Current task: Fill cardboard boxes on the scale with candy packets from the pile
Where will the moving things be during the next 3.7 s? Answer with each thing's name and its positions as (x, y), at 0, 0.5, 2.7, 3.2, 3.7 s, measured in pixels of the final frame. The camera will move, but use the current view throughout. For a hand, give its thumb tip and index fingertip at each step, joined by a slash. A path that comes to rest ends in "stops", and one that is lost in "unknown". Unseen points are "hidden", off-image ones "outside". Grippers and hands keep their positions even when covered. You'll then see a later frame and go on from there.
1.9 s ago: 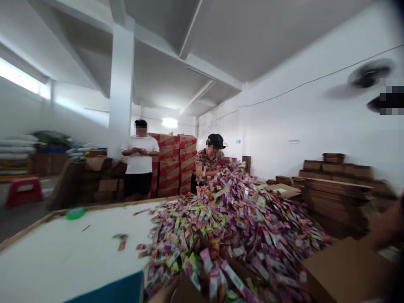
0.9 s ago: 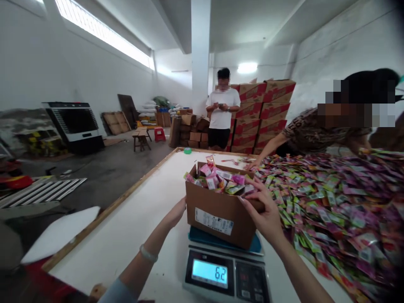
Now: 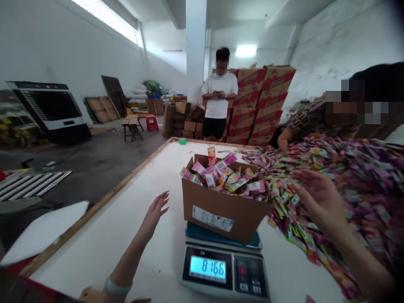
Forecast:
handful of candy packets: hidden (207, 178) (236, 158) (315, 136) hidden
left hand: (164, 195)/(167, 192) (193, 166)/(195, 156) (179, 160)/(181, 149) (168, 163)/(171, 154) (172, 163)/(175, 154)
right hand: (289, 186)/(294, 174) (209, 191)/(207, 174) (258, 136)/(254, 136) (336, 130)/(335, 123) (322, 159)/(334, 137)

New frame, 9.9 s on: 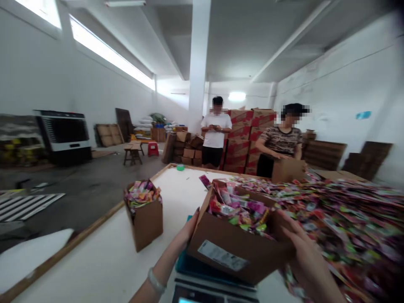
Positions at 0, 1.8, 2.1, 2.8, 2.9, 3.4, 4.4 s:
open cardboard box: (239, 236) (210, 223) stops
small bunch of candy packets: hidden hidden (331, 217) (214, 187) (210, 197) hidden hidden

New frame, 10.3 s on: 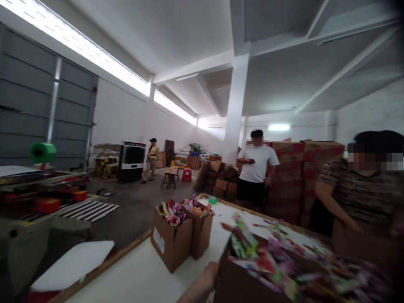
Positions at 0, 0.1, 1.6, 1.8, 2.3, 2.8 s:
pink candy packet: hidden hidden (200, 205) (229, 203) (225, 201) (258, 192)
green candy packet: hidden hidden hidden hidden (257, 246) (277, 194)

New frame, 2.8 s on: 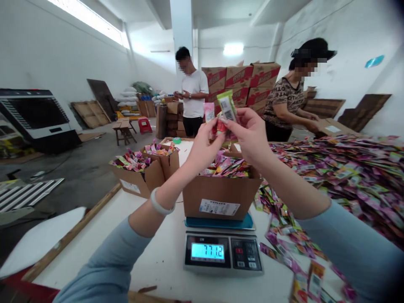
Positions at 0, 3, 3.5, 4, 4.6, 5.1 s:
open cardboard box: (221, 189) (124, 188) (127, 186) stops
open cardboard box: (222, 146) (222, 146) (226, 162) (241, 161) (230, 185) (230, 187)
right hand: (223, 121)/(229, 115) (148, 182)/(155, 178) (236, 154)/(240, 154) (254, 162)/(252, 161) (251, 161)/(242, 159) (280, 169)/(274, 164)

